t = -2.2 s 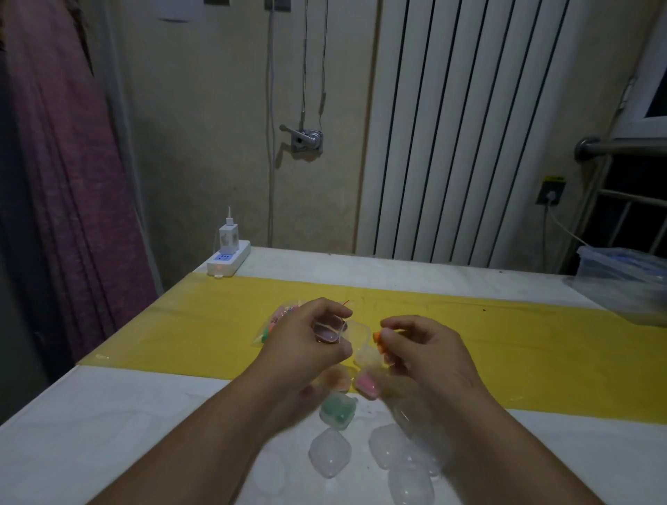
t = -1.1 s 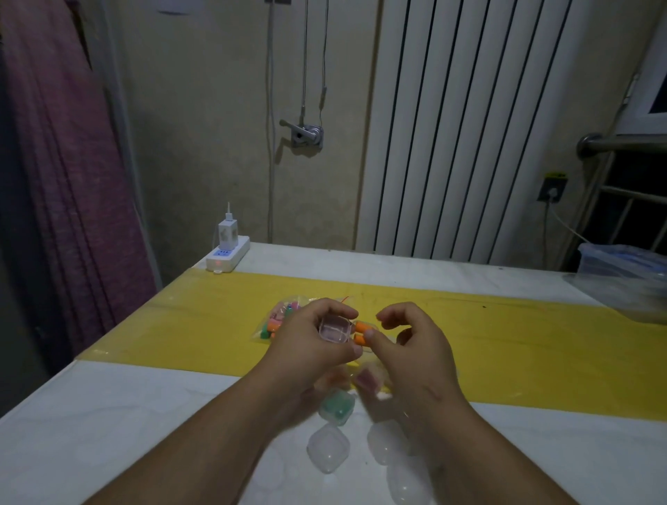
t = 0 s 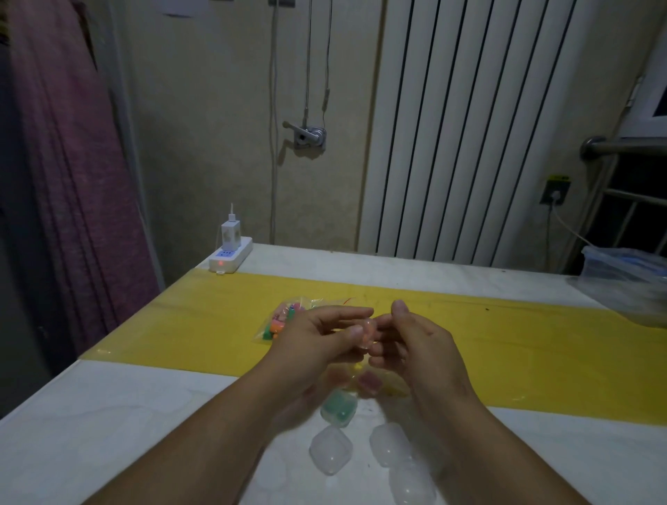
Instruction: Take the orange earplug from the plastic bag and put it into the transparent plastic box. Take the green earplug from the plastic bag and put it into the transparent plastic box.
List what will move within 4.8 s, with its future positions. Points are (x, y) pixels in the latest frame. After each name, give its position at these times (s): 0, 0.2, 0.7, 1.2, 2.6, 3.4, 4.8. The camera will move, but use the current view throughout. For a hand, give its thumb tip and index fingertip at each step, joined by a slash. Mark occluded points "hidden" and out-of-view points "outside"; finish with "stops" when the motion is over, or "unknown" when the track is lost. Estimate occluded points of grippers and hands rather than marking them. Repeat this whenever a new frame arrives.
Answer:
orange earplugs: (366, 333) (364, 330) (367, 390) (363, 399) stops
small transparent plastic box: (364, 333) (364, 330) (368, 390) (363, 399) stops
plastic bag of earplugs: (281, 321) (281, 321) (281, 321) (281, 321) (301, 322) (301, 322) (307, 323)
left hand: (362, 331)/(372, 310) (367, 339)/(365, 309) (341, 302)/(347, 311) (297, 317)/(313, 298) (273, 330)/(287, 314) stops
right hand: (390, 302)/(369, 325) (382, 306)/(367, 330) (364, 382)/(369, 384) (370, 337)/(366, 341) (330, 318)/(324, 318) (328, 320)/(320, 323) (339, 314)/(338, 308)

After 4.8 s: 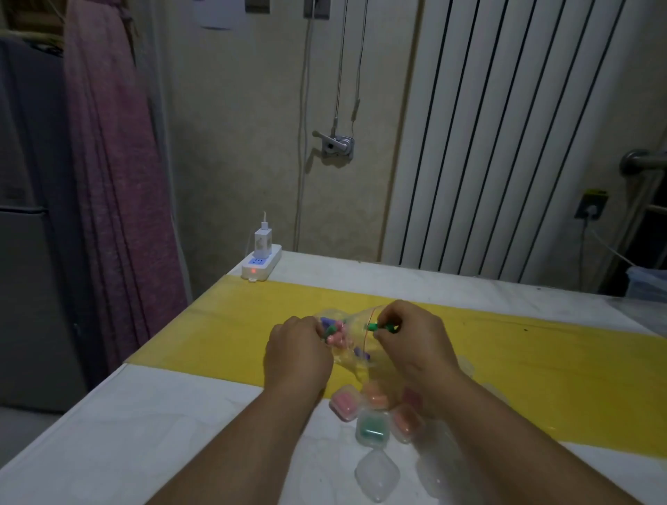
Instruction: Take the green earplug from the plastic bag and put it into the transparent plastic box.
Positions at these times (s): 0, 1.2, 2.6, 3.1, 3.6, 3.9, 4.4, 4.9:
small transparent plastic box: (437, 473) (437, 473) (437, 473) (437, 473) (437, 470) (427, 409) (399, 352) (401, 352)
plastic bag of earplugs: (345, 338) (327, 334) stops
green earplug: (373, 327) (389, 341) (400, 356) (401, 358) (436, 346) (443, 343) (428, 364) (416, 381)
green earplug: (391, 328) (434, 345) (415, 347) (409, 349) (443, 340) (450, 335) (427, 352) (413, 373)
left hand: (307, 340)/(320, 328) (377, 348)/(404, 339) (395, 365)/(398, 348) (400, 371)/(393, 354) (461, 469)/(455, 429) (428, 415)/(435, 394) (395, 373)/(399, 350) (394, 368)/(415, 339)
right hand: (378, 331)/(377, 325) (430, 346)/(429, 336) (418, 356)/(419, 345) (409, 360)/(411, 350) (442, 348)/(444, 340) (454, 343)/(454, 332) (433, 354)/(430, 350) (414, 353)/(404, 369)

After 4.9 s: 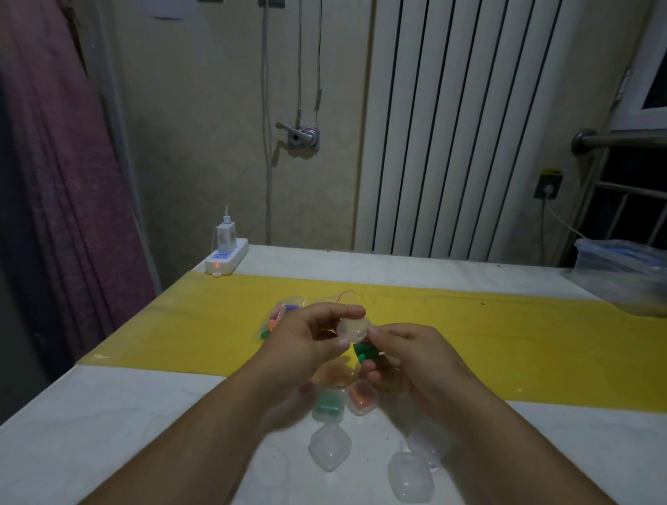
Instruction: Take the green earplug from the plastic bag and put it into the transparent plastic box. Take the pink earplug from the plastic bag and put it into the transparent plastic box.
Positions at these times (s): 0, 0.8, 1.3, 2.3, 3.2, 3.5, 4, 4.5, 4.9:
small transparent plastic box: (353, 329) (349, 327) (356, 326) (336, 331) (337, 329) (338, 328) (350, 321) (360, 326) (378, 398)
green earplug: (367, 355) (370, 354) (371, 353) (377, 342) (358, 332) (360, 335) (370, 331) (360, 332) (378, 403)
green earplug: (364, 348) (370, 346) (368, 346) (375, 335) (358, 323) (360, 326) (370, 321) (360, 322) (382, 397)
left hand: (347, 345)/(364, 315) (359, 335)/(347, 316) (360, 334)/(349, 325) (349, 343)/(360, 316) (363, 339)/(360, 311) (362, 340)/(359, 310) (329, 296)/(344, 303) (356, 329)/(355, 301) (325, 309)/(329, 298)
right hand: (364, 328)/(355, 345) (370, 323)/(362, 343) (364, 326)/(358, 341) (379, 328)/(372, 332) (366, 326)/(364, 325) (365, 320)/(362, 321) (378, 315)/(381, 313) (368, 314)/(364, 318) (375, 388)/(379, 381)

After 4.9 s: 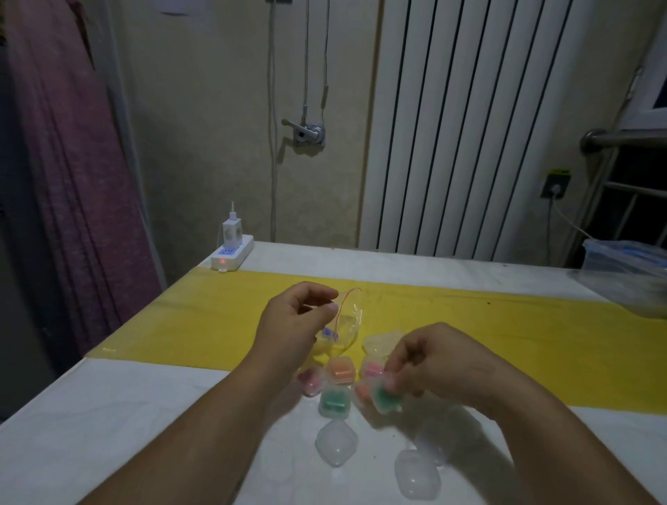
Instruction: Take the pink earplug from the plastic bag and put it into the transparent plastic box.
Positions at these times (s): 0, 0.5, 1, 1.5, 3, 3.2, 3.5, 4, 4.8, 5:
small transparent plastic box: (385, 396) (386, 418) stops
plastic bag of earplugs: (337, 325) (337, 325) (313, 316) (300, 314) (299, 315) (299, 314) (308, 316) (286, 311) stops
green earplug: (385, 401) (385, 421) stops
green earplug: (388, 395) (390, 417) stops
pink earplug: hidden hidden hidden hidden hidden hidden (335, 312) (342, 313) (356, 315) (356, 317)
left hand: (332, 306)/(336, 296) (287, 315)/(310, 296) (297, 317)/(305, 306) (298, 311)/(297, 311) (298, 316)/(300, 316) (300, 315)/(298, 316) (294, 319)/(300, 321) (368, 323)/(360, 326) (356, 315)/(352, 314) (356, 316)/(350, 313)
right hand: (382, 386)/(385, 379) (374, 333)/(368, 334) (345, 320)/(329, 321) (317, 322)/(313, 327) (311, 324)/(314, 325) (303, 330)/(321, 329) (341, 314)/(337, 316) (367, 330)/(362, 330) (392, 319)/(393, 316) (370, 334)/(387, 330)

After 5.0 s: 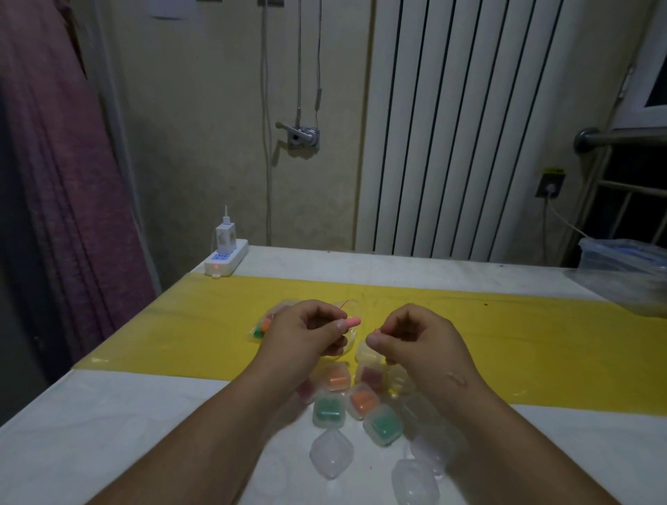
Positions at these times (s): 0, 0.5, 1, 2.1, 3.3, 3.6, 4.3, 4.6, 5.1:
small transparent plastic box: (331, 454) (331, 454) (331, 454) (348, 344) (348, 334) (354, 334) (344, 342) (340, 333) (335, 336)
pink earplug: (351, 322) (358, 330) (370, 335) (368, 357) (362, 359) (367, 351) (372, 353) (381, 320) (357, 329)
pink earplug: (377, 339) (362, 346) (372, 346) (370, 370) (366, 369) (370, 361) (376, 361) (380, 331) (356, 341)
left hand: (351, 321)/(345, 318) (355, 329)/(347, 328) (355, 369)/(358, 366) (341, 364)/(348, 330) (356, 350)/(345, 326) (356, 345)/(349, 327) (330, 342)/(356, 322) (348, 345)/(354, 313) (356, 349)/(358, 316)
right hand: (365, 340)/(382, 335) (363, 344)/(371, 319) (366, 333)/(374, 337) (376, 353)/(363, 354) (362, 348)/(351, 360) (364, 339)/(358, 355) (367, 342)/(364, 351) (383, 324)/(383, 324) (362, 329)/(365, 331)

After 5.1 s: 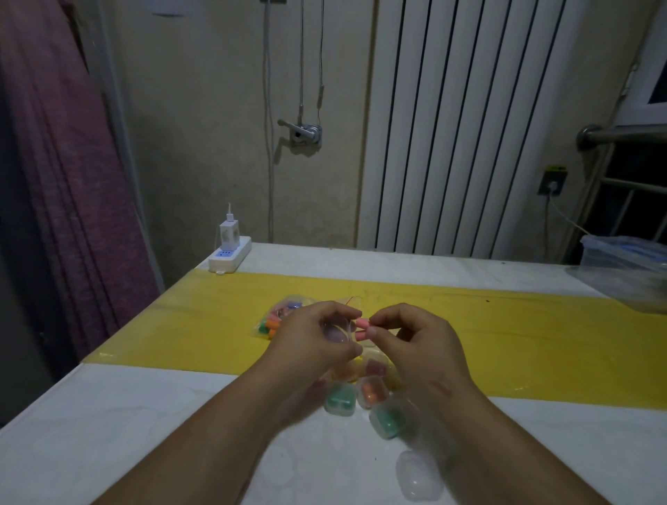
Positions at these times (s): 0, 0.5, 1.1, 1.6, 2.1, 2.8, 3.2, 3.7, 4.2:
small transparent plastic box: (340, 331) (340, 331) (344, 328) (367, 326) (365, 323) (373, 322) (371, 345) (364, 420) (364, 420)
plastic bag of earplugs: (281, 314) (281, 314) (281, 314) (281, 314) (281, 314) (281, 314) (281, 314) (281, 314) (322, 324)
pink earplug: (362, 324) (357, 324) (362, 327) (373, 325) (366, 318) (375, 317) (370, 340) (362, 416) (362, 416)
pink earplug: (361, 335) (356, 336) (362, 336) (373, 333) (367, 328) (375, 326) (371, 349) (364, 425) (364, 425)
left hand: (360, 343)/(362, 311) (359, 342)/(361, 312) (359, 344)/(363, 304) (347, 320)/(359, 309) (360, 324)/(360, 307) (349, 318)/(359, 304) (322, 305)/(332, 295) (303, 305)/(316, 294) (285, 303)/(297, 289)
right hand: (367, 324)/(369, 326) (360, 324)/(361, 326) (364, 321)/(381, 311) (373, 319)/(378, 313) (373, 308)/(365, 318) (373, 313)/(368, 314) (371, 337)/(369, 336) (349, 379)/(350, 379) (366, 323)/(352, 323)

